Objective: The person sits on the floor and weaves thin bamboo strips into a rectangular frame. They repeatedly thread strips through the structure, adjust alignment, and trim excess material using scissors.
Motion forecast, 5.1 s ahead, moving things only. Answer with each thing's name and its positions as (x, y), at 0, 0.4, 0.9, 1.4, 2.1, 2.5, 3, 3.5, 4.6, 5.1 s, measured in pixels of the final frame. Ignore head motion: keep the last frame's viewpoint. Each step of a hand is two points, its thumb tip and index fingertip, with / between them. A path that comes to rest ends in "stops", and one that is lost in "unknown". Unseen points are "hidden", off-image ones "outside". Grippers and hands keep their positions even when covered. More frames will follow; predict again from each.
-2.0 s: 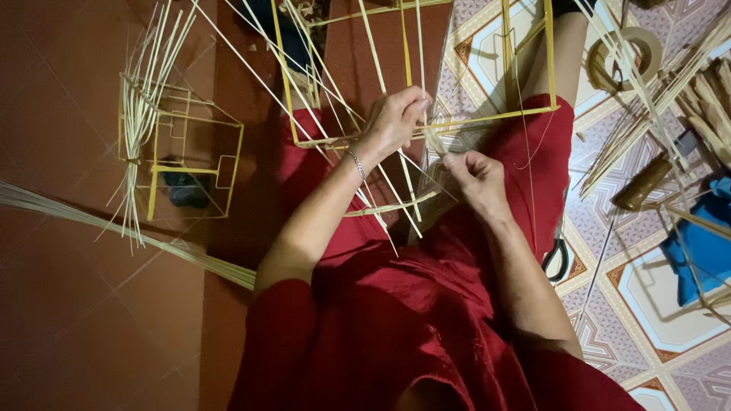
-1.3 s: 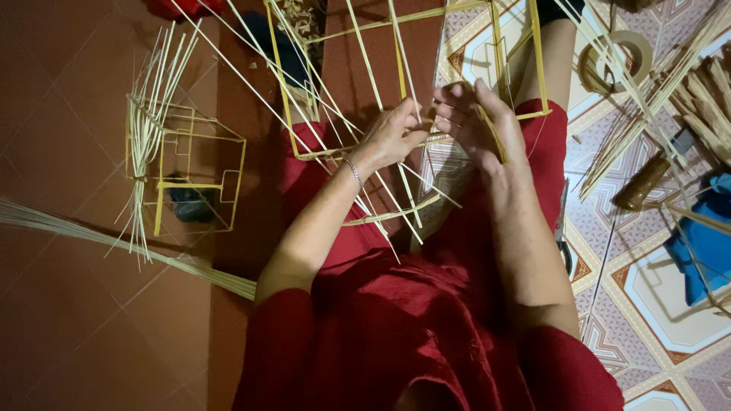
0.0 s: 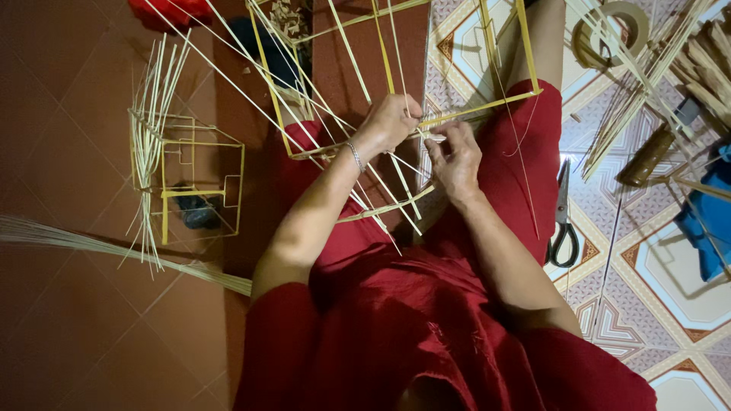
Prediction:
large yellow bamboo box frame: (394, 57) (392, 61) (392, 58) (392, 59) (391, 54) (392, 53) (390, 53) (391, 53) (391, 57) (396, 73)
flat tan binding strip: (434, 137) (411, 141) (414, 141) (413, 142) (437, 141) (437, 164) (437, 97) (429, 129) (436, 128) (428, 137)
thin pale bamboo stick: (397, 55) (375, 61) (363, 67) (362, 62) (376, 49) (384, 44) (395, 38) (417, 147) (416, 148) hidden
left hand: (412, 123)/(416, 118) (413, 125)/(416, 118) (416, 123)/(414, 118) (411, 122)/(417, 116) (405, 139)/(426, 108) (413, 126)/(420, 111) (414, 128)/(414, 110) (419, 126)/(421, 131) (419, 125)/(424, 128) (370, 122)/(368, 106)
right hand: (428, 142)/(434, 131) (401, 145)/(401, 139) (410, 141)/(408, 144) (402, 148)/(399, 153) (435, 142)/(441, 141) (438, 150)/(434, 166) (453, 73)/(435, 79) (435, 139)/(444, 121) (446, 120)/(446, 115) (436, 132)/(446, 135)

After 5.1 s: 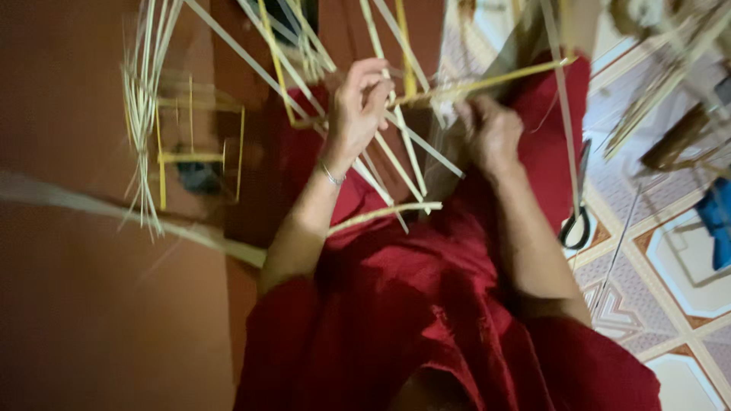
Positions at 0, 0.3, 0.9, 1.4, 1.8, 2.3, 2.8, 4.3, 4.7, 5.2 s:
large yellow bamboo box frame: (417, 34) (413, 70) (415, 55) (401, 6) (404, 11) (393, 13) (408, 1) outside outside outside
flat tan binding strip: (448, 108) (446, 102) (455, 112) (444, 106) (446, 108) (449, 134) (484, 148) stops
short curved flat bamboo strip: (383, 212) (385, 214) (454, 148) hidden hidden hidden hidden hidden hidden hidden
long pale bamboo strips: hidden hidden hidden hidden hidden hidden (662, 41) (604, 8) outside outside
left hand: (385, 90)/(384, 71) (372, 219)/(355, 218) (427, 157)/(427, 157) (581, 177)/(599, 152) (390, 97)/(393, 88) (419, 90)/(431, 77) (431, 86)/(437, 85) (434, 88)/(439, 85) (434, 86)/(440, 85) (501, 98)/(506, 77)
right hand: (457, 104)/(467, 108) (450, 106)/(460, 106) (459, 117)/(461, 120) (447, 117)/(444, 118) (446, 126)/(443, 127) (448, 146)/(457, 150) (623, 133)/(631, 135) (640, 81)/(643, 73) (660, 87)/(668, 82) (525, 114)/(525, 105)

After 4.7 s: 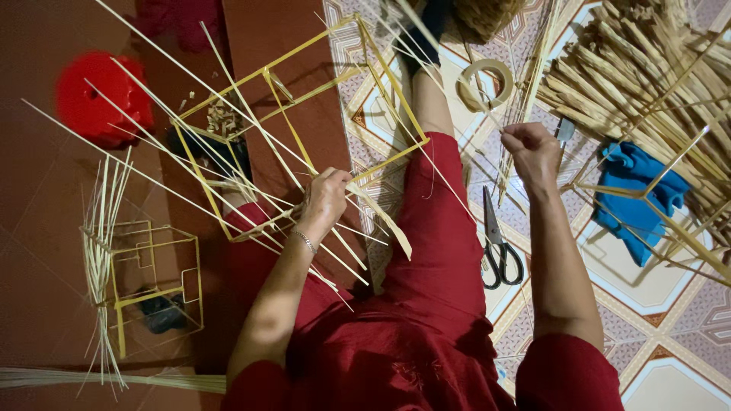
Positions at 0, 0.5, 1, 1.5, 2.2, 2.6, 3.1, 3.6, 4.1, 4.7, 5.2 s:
flat tan binding strip: (386, 219) (386, 219) (390, 219) (398, 208) (369, 156) (360, 181) (352, 164) (361, 140) (365, 144) (369, 128) (389, 149)
long pale bamboo strips: (451, 69) (299, 109) (138, 189) (296, 113) (295, 123) (304, 131) (267, 132) (258, 126) (300, 113) (260, 123) (262, 124)
left hand: (342, 182)/(347, 179) (382, 181)/(381, 166) (167, 175)/(173, 165) (324, 149)/(327, 150) (348, 171)/(342, 167) (353, 171)/(354, 164) (348, 170)/(344, 157) (350, 168)/(350, 163) (345, 161)/(346, 160) (350, 170)/(352, 165) (352, 171)/(352, 168)
right hand: (504, 136)/(507, 132) (406, 186)/(404, 180) (373, 203)/(378, 192) (378, 186)/(379, 198) (369, 138)/(358, 146) (360, 189)/(362, 181) (359, 170)/(359, 165) (355, 166)/(356, 164) (358, 172)/(360, 174) (357, 164)/(374, 151) (430, 136)/(433, 123)

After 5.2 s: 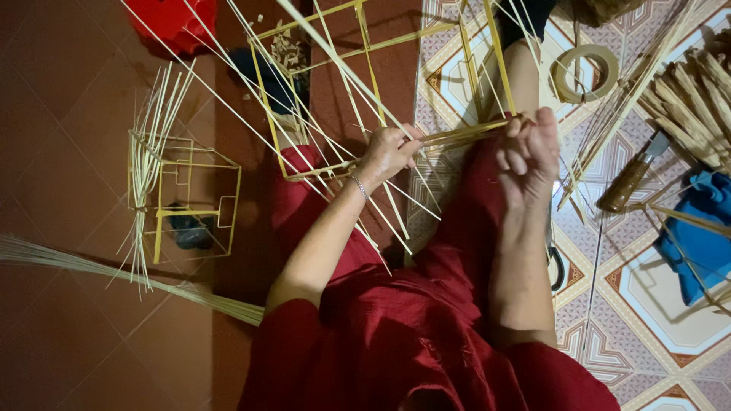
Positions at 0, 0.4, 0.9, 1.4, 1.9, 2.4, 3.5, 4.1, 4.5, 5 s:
flat tan binding strip: (468, 132) (475, 154) (475, 154) (475, 152) (474, 156) (479, 152) (477, 149) (434, 134) (445, 144) (440, 150)
long pale bamboo strips: (345, 69) (360, 70) (385, 72) (402, 77) (388, 78) (390, 76) (390, 73) (419, 70) (412, 70) (419, 75)
right hand: (528, 131)/(534, 117) (628, 157)/(625, 159) (419, 167)/(422, 154) (424, 153)/(419, 158) (427, 159)/(421, 160) (417, 165)/(424, 163) (440, 135)/(447, 133) (439, 121)/(441, 119) (460, 130)/(468, 115) (446, 162)/(450, 156)

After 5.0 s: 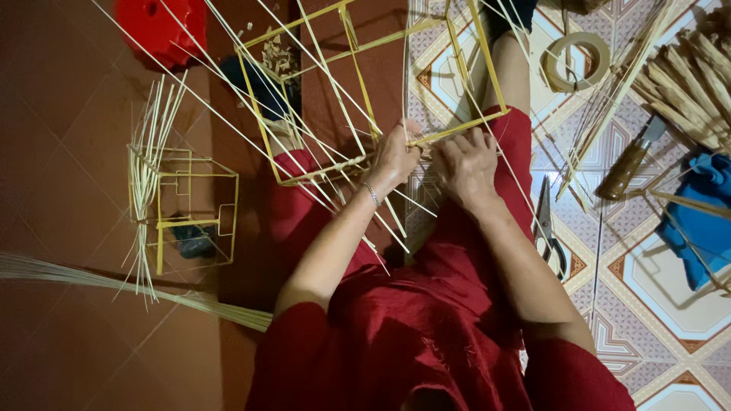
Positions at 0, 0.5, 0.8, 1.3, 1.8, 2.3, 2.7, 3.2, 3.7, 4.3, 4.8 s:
flat tan binding strip: (432, 143) (428, 134) (462, 155) (426, 158) (437, 174) (449, 194) stops
long slender bamboo stick: (512, 171) (512, 171) (512, 171) (512, 171) (522, 159) (463, 91) (451, 87) (470, 93) (493, 129) (492, 144) (483, 128)
long pale bamboo strips: (405, 69) (404, 84) (390, 74) (360, 54) (352, 66) stops
thin pale bamboo strip: hidden hidden hidden hidden hidden (636, 8) (636, 8) (636, 25) (609, 149) (507, 139) (505, 100)
left hand: (415, 150)/(416, 134) (417, 150)/(419, 140) (417, 148)/(422, 145) (411, 156)/(406, 145) (495, 125)/(489, 133) (417, 73)/(423, 70) (435, 99)/(436, 90) (460, 109)/(467, 108) (474, 109)/(481, 97) (458, 95)/(468, 82) (477, 132)/(486, 123)
right hand: (439, 155)/(443, 148) (429, 119)/(437, 105) (431, 151)/(438, 143) (424, 164)/(431, 164) (433, 175)/(431, 165) (598, 121)/(594, 118) (579, 96)/(576, 89) (616, 145)/(612, 136) (537, 194)/(527, 192) (494, 196)/(484, 191) (491, 183)/(483, 180)

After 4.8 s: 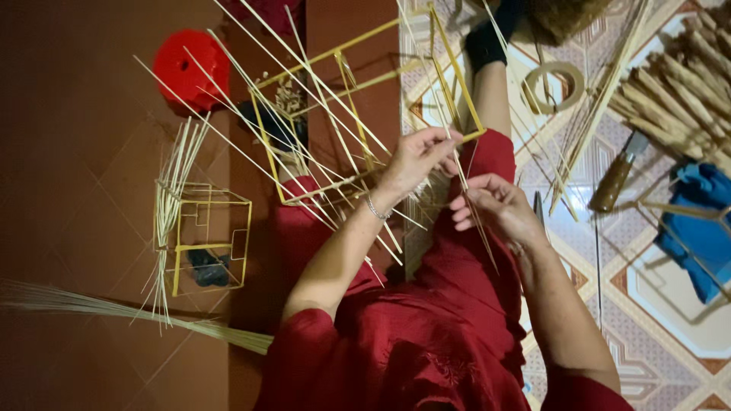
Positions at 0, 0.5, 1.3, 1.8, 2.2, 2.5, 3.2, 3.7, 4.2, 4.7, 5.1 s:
large yellow bamboo box frame: (365, 103) (365, 103) (365, 103) (365, 103) (365, 103) (361, 113) (361, 118) (361, 124) (363, 118) stops
flat tan binding strip: (437, 205) (437, 205) (437, 205) (437, 205) (427, 180) (432, 179) (430, 175) (418, 181) (420, 176) (410, 177) (421, 169)
long slender bamboo stick: (448, 137) (420, 115) (393, 119) (320, 99) (362, 93) (377, 95) (365, 108) (383, 118) (375, 113) (369, 111) (368, 114)
thin pale bamboo strip: (436, 103) (413, 112) (398, 119) (318, 101) (358, 93) (371, 94) (363, 106) (386, 116) (377, 110) (369, 109) (365, 111)
left hand: (453, 145)/(461, 137) (445, 141)/(450, 135) (421, 140)/(428, 132) (350, 112)/(357, 109) (384, 125)/(391, 131) (407, 148)/(412, 146) (409, 157)/(407, 150) (411, 161)/(415, 155) (411, 160)/(412, 160) (410, 161)/(412, 156) (409, 167)/(415, 152)
right hand: (472, 190)/(465, 188) (466, 191)/(457, 189) (466, 196)/(458, 192) (439, 181)/(439, 169) (427, 181)/(431, 177) (435, 167)/(438, 179) (439, 124)/(427, 135) (423, 180)/(422, 174) (440, 183)/(435, 181) (410, 182)/(414, 181) (428, 174)/(429, 174)

